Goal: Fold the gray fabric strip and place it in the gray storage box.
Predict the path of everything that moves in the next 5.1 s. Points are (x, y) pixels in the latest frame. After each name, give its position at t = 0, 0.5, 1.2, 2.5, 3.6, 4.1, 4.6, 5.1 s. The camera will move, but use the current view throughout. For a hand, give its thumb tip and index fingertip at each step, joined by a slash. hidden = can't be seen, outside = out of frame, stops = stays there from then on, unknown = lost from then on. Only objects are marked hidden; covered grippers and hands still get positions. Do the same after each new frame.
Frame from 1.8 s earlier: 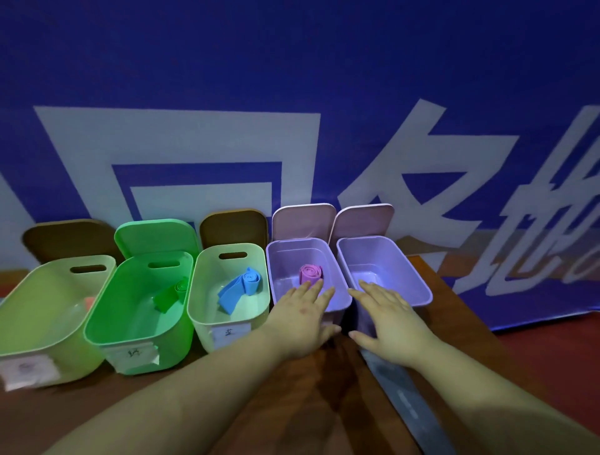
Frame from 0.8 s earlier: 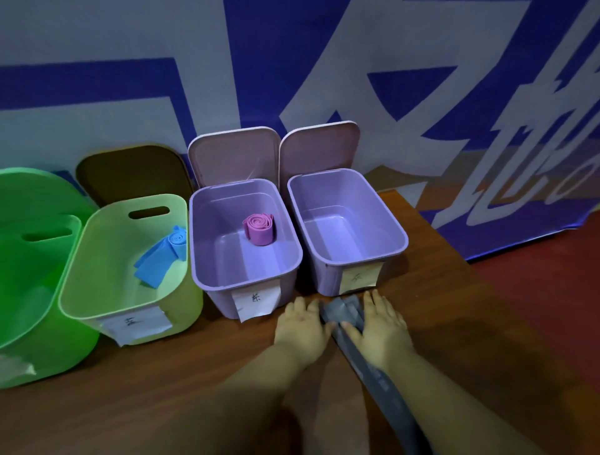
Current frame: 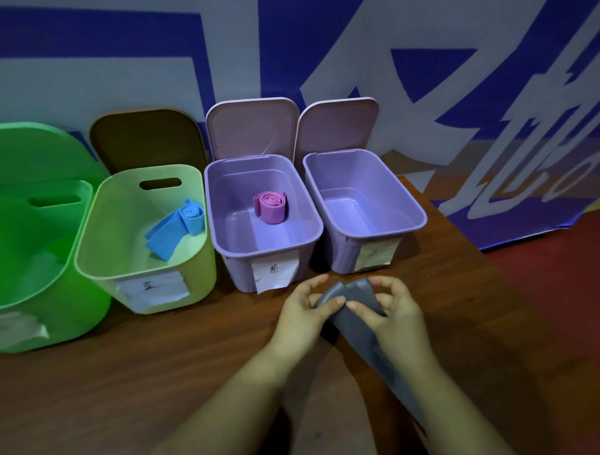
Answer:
left hand: (342, 300)/(333, 279) (231, 447)/(234, 423) unknown
right hand: (348, 305)/(365, 287) outside/(249, 430) unknown

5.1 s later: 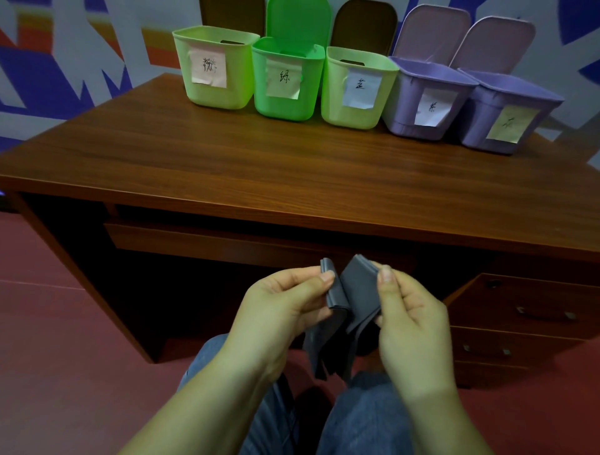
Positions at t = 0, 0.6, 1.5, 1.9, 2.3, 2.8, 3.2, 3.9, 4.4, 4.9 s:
gray fabric strip: (336, 328) (336, 330) (326, 328) (316, 329) (318, 329) (320, 329) (327, 337) (336, 328) (328, 340) (333, 336)
left hand: (332, 274)/(338, 271) (339, 279)/(341, 274) (328, 277)/(337, 274) (335, 280)/(332, 277) (333, 285)/(332, 278) (332, 282)/(333, 279) (341, 293)/(343, 288) (349, 301)/(345, 287) (349, 305)/(348, 289) (318, 278)/(344, 279)
right hand: (386, 268)/(357, 261) (359, 274)/(344, 255) (352, 273)/(327, 270) (336, 299)/(323, 276) (344, 294)/(332, 276) (343, 297)/(330, 280) (346, 301)/(338, 299) (348, 289)/(340, 297) (355, 290)/(347, 295) (327, 305)/(340, 283)

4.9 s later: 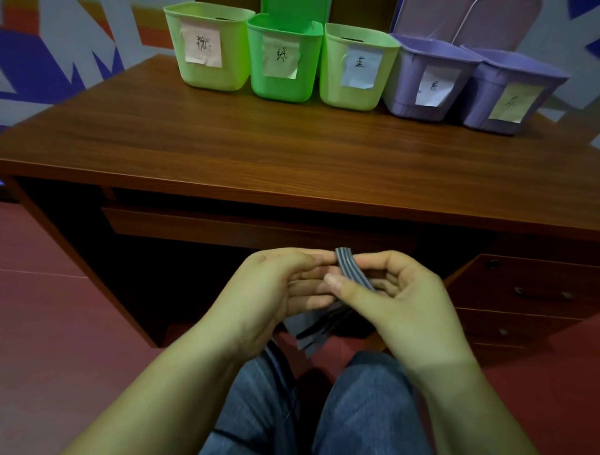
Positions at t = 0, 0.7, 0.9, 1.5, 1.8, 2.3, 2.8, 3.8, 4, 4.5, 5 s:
gray fabric strip: (333, 312) (331, 262) (348, 236) (359, 147) (342, 177) (328, 193) (328, 200) (320, 206) (322, 203) stops
left hand: (318, 257)/(344, 257) (379, 220)/(396, 214) (393, 152)/(423, 159) (383, 168)/(397, 187) (357, 198)/(382, 220) (326, 182)/(348, 230) (320, 189)/(316, 221) (336, 133)/(325, 131) (343, 123)/(339, 144) (339, 130)/(338, 142) (330, 130)/(336, 132)
right hand: (327, 281)/(340, 261) (345, 175)/(341, 158) (356, 100)/(347, 73) outside (366, 39)/(366, 25) (340, 122)/(341, 115) (335, 143)/(337, 138) (336, 143)/(337, 138) (339, 138)/(339, 134) (336, 139)/(335, 132) (348, 116)/(336, 134)

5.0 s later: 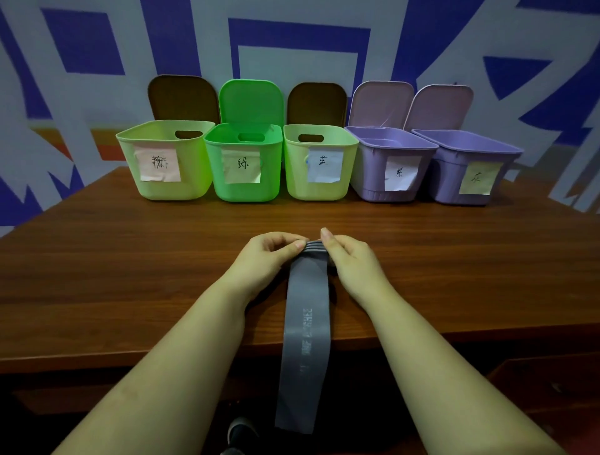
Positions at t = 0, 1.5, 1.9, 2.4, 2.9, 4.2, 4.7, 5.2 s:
gray fabric strip: (307, 328) (315, 324) (314, 321) (308, 318) (310, 316) (309, 313) (306, 307) (303, 313)
left hand: (304, 243)/(311, 244) (315, 245)/(319, 244) (309, 231)/(312, 260) (308, 235)/(321, 249) (307, 241)/(318, 246) (312, 238)/(317, 238) (304, 239)/(308, 235) (285, 249)/(305, 268)
right hand: (321, 229)/(311, 247) (319, 243)/(317, 240) (312, 248)/(315, 237) (311, 245)/(315, 238) (312, 241)/(311, 240) (308, 259)/(316, 242) (313, 238)/(308, 245) (302, 258)/(305, 249)

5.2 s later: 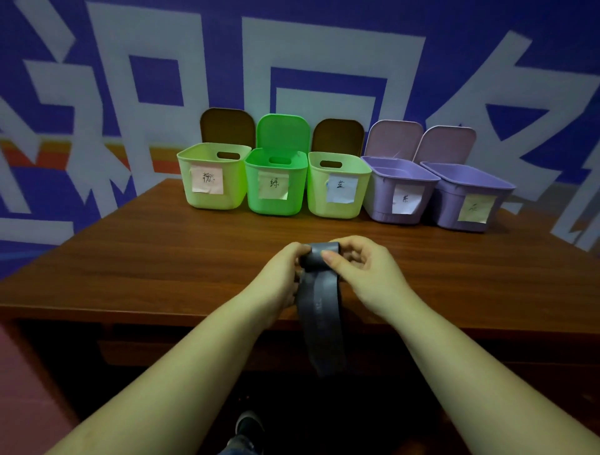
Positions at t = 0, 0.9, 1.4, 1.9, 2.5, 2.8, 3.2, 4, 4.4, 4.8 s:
gray fabric strip: (320, 296) (298, 348) (291, 387) (307, 418) (311, 423) (318, 403) (314, 415) (328, 409) (328, 383) (342, 347)
left hand: (309, 249)/(323, 264) (280, 257)/(337, 293) (295, 312)/(318, 308) (313, 335)/(336, 328) (309, 328)/(337, 341) (325, 347)/(331, 318) (283, 299)/(367, 365) (284, 308)/(375, 371) (283, 298)/(381, 373) (291, 276)/(403, 345)
right hand: (321, 255)/(324, 249) (305, 323)/(303, 287) (300, 355)/(300, 313) (309, 374)/(308, 321) (311, 395)/(311, 332) (326, 389)/(322, 337) (336, 384)/(321, 343) (336, 372)/(326, 336) (345, 355)/(330, 330) (367, 281)/(360, 325)

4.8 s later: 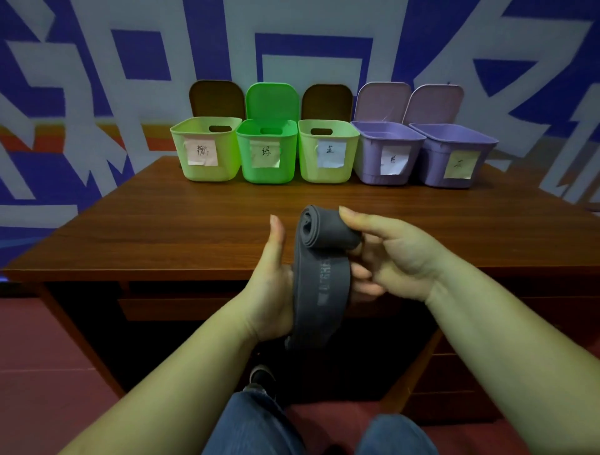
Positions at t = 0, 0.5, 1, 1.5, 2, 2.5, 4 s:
gray fabric strip: (322, 267) (334, 251) (326, 263) (317, 284) (309, 307) (314, 307) (318, 320)
left hand: (278, 216)/(372, 265) (286, 205)/(380, 255) (302, 218)/(369, 266) (266, 221)/(362, 264) (314, 252)/(340, 266) (322, 264)/(344, 270) (293, 248)/(340, 270)
right hand: (339, 213)/(335, 248) (331, 179)/(332, 212) (326, 200)/(323, 221) (312, 246)/(312, 234) (305, 281)/(308, 249) (311, 280)/(311, 253) (308, 299)/(320, 258)

